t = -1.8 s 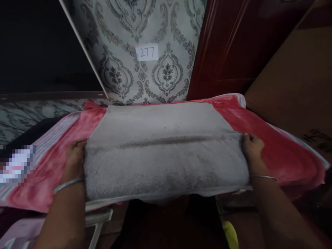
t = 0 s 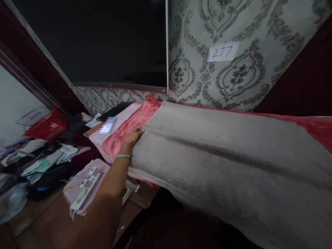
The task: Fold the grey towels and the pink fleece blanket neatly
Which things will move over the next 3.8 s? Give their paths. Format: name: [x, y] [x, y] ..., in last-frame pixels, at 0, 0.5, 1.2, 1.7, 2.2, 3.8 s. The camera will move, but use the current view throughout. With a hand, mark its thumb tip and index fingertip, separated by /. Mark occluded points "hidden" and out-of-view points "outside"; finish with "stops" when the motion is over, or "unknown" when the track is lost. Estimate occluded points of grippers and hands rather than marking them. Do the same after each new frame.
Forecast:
grey plush towel: [218, 151] [217, 152] [220, 152] [213, 147] [214, 149] [256, 122]
left hand: [145, 130]/[145, 131] [147, 130]/[145, 131] [147, 129]/[147, 128] [161, 133]/[159, 132] [157, 132]/[156, 132] [158, 53]/[153, 56]

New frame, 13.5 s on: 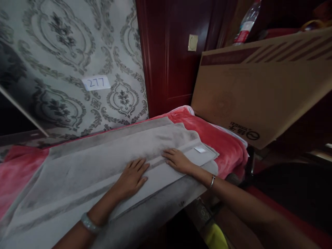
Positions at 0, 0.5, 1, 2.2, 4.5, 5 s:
grey plush towel: [127, 169] [130, 168] [132, 164] [134, 161] [144, 167] [130, 179]
left hand: [146, 176]/[150, 165] [165, 164]/[169, 153] [165, 166]/[169, 154] [166, 165]/[170, 153] [57, 168]/[59, 167] unknown
right hand: [166, 161]/[160, 156] [187, 126]/[186, 122] [181, 118]/[179, 115] [186, 127]/[184, 123] unknown

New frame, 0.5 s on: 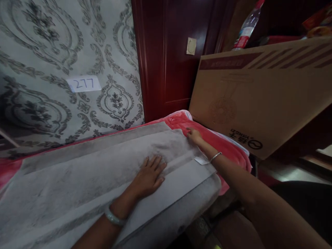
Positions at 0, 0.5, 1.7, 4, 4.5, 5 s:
grey plush towel: [122, 183] [125, 178] [126, 175] [139, 180] [122, 195] [120, 186]
left hand: [162, 179]/[167, 165] [163, 180]/[167, 166] [164, 179]/[168, 165] [32, 185]/[34, 182] unknown
right hand: [186, 134]/[185, 128] [180, 124]/[178, 121] [185, 134]/[183, 130] unknown

